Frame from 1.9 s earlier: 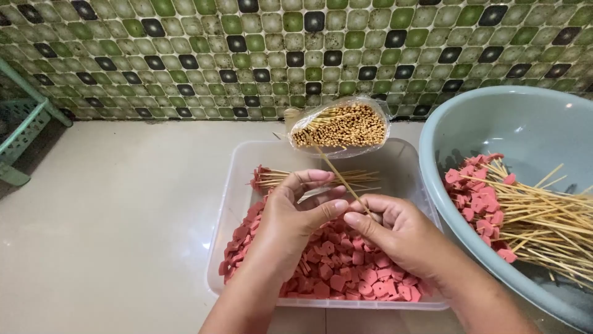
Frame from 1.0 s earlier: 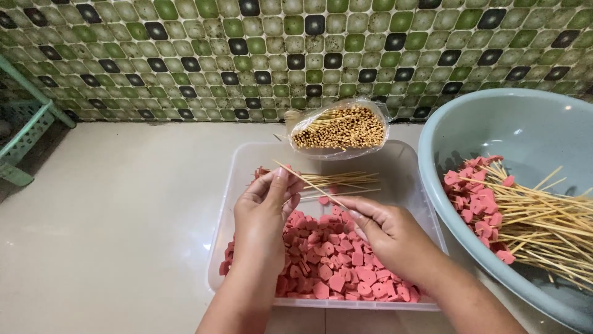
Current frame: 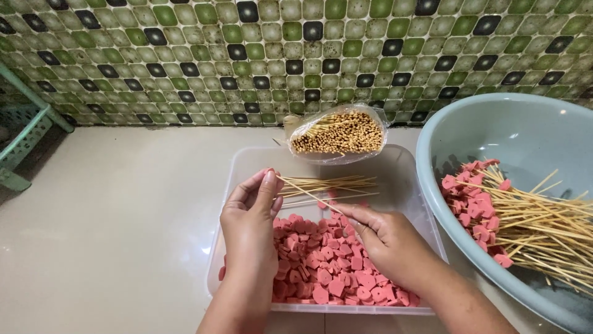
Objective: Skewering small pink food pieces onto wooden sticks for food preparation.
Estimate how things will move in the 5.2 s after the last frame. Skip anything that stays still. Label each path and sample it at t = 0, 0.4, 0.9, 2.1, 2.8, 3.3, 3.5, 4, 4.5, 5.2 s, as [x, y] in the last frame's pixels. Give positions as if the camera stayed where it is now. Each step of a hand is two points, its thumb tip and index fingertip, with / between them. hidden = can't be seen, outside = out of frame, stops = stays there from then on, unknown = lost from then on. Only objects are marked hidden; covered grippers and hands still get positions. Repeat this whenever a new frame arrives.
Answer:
thin wooden skewer: [313, 197] [313, 196] [313, 200] [310, 206] [334, 210] hidden hidden hidden hidden hidden
left hand: [269, 177]/[270, 173] [267, 177]/[271, 177] [279, 183]/[279, 178] [283, 181]/[260, 167] [324, 228]/[339, 214] [291, 180]/[293, 187] [288, 184]/[288, 185] [316, 163]/[315, 158] [323, 145]/[315, 140] [317, 149]/[320, 148]
right hand: [355, 228]/[332, 211] [357, 229]/[330, 207] [361, 232]/[329, 206] [354, 233]/[331, 209] [361, 232]/[348, 222] [359, 225]/[346, 207] [358, 226]/[345, 211] [354, 225]/[346, 214] [360, 232]/[353, 226] [361, 234]/[347, 222]

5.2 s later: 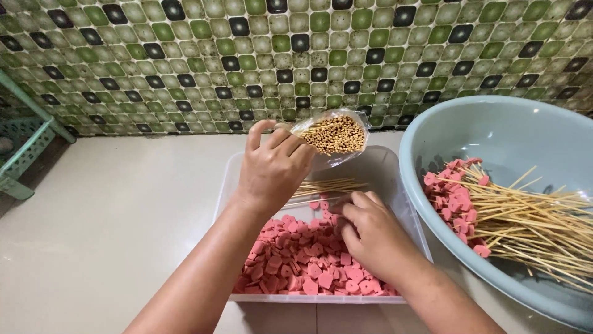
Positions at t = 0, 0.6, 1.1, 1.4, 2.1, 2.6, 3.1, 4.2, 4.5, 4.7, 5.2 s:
thin wooden skewer: hidden hidden [337, 191] [341, 186] [345, 185] [342, 183] [327, 186] [323, 190] [323, 185] [324, 188] [312, 191]
left hand: [306, 148]/[310, 147] [317, 153]/[321, 152] [368, 247]/[367, 251] [371, 260]/[377, 257] [370, 295]/[368, 238] [339, 253]/[352, 252] [359, 268]/[355, 242] [334, 254]/[343, 248] [334, 244]/[330, 235] [321, 204]/[327, 199] [272, 173]/[269, 166]
right hand: [349, 227]/[336, 216] [345, 219]/[332, 208] [365, 188]/[343, 183] [354, 208]/[341, 196] [359, 201]/[347, 197] [357, 200]/[345, 197] [351, 207]/[338, 201] [350, 208]/[340, 203] [350, 203]/[340, 202] [350, 204]/[336, 198] [347, 222]/[322, 195]

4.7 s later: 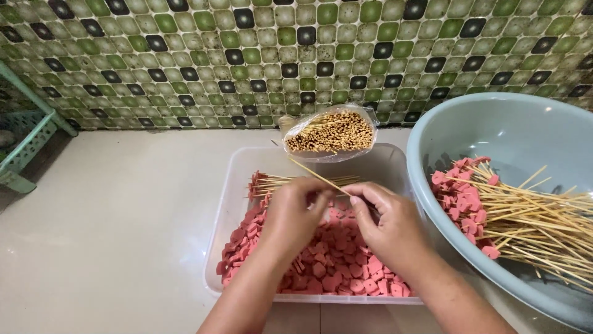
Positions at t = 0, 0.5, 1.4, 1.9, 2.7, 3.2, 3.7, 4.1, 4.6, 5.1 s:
thin wooden skewer: [329, 183] [316, 186] [317, 188] [317, 188] [322, 207] hidden hidden hidden hidden hidden
left hand: [326, 199]/[332, 194] [276, 166]/[273, 159] [272, 164]/[267, 156] [281, 166]/[281, 159] [315, 212]/[319, 205] [281, 169]/[284, 169] [295, 164]/[280, 185] [311, 138]/[317, 123] [305, 143]/[306, 145] [308, 140]/[308, 136]
right hand: [356, 199]/[341, 192] [352, 217]/[327, 189] [350, 218]/[326, 190] [353, 218]/[327, 190] [344, 222]/[334, 209] [354, 207]/[343, 192] [354, 209]/[342, 196] [357, 210]/[349, 197] [353, 209]/[343, 199] [356, 212]/[345, 202]

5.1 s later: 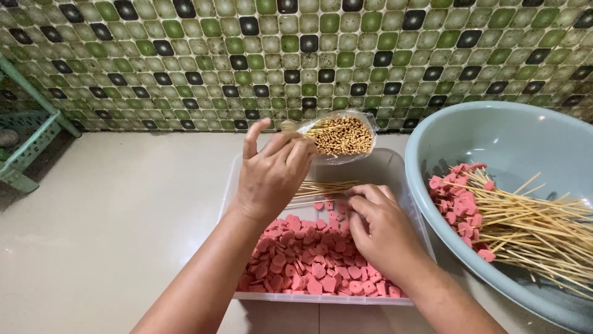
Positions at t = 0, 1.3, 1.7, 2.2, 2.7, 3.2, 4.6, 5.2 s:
thin wooden skewer: hidden [352, 184] [350, 186] [350, 186] [353, 186] [351, 187] [347, 185] [315, 198]
left hand: [310, 146]/[310, 142] [376, 263]/[364, 248] [369, 295]/[369, 269] [355, 267]/[363, 256] [376, 280]/[358, 261] [373, 293]/[372, 266] [358, 259]/[366, 234] [279, 180]/[277, 170]
right hand: [356, 217]/[345, 208] [359, 203]/[347, 194] [359, 205]/[347, 195] [359, 204]/[346, 193] [361, 203]/[348, 194] [360, 204]/[348, 195] [359, 204]/[347, 194] [343, 223]/[324, 203]

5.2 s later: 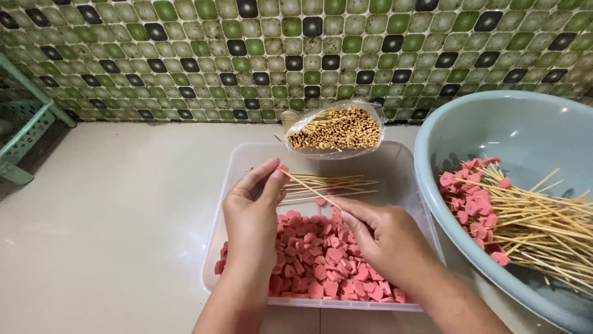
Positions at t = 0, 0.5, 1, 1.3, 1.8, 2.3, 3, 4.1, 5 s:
left hand: [279, 174]/[278, 163] [274, 170]/[266, 156] [271, 171]/[265, 158] [276, 173]/[267, 160] [282, 176]/[274, 161] [289, 174]/[282, 169] [284, 176]/[286, 180] [283, 156]/[284, 170] [323, 138]/[315, 138]
right hand: [347, 221]/[327, 199] [347, 226]/[322, 197] [345, 226]/[322, 196] [347, 226]/[324, 197] [350, 228]/[325, 200] [349, 227]/[327, 199] [349, 227]/[325, 201] [353, 215]/[342, 193] [359, 221]/[352, 215]

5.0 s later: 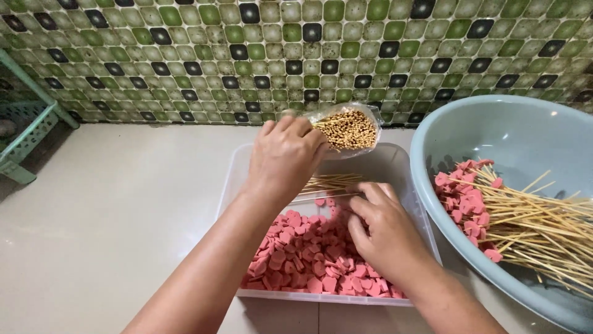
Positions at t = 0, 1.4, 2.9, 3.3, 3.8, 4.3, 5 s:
thin wooden skewer: hidden [339, 177] [330, 175] [331, 175] [331, 175] [336, 170] [313, 186]
left hand: [322, 138]/[315, 139] [373, 250]/[373, 248] [371, 266]/[363, 260] [373, 275]/[358, 268] [372, 282]/[375, 277] [336, 218]/[352, 205] [269, 168]/[261, 160]
right hand: [357, 219]/[350, 213] [355, 194]/[340, 195] [356, 204]/[350, 198] [357, 204]/[349, 199] [357, 204]/[350, 198] [361, 197]/[355, 192] [352, 218]/[330, 191]

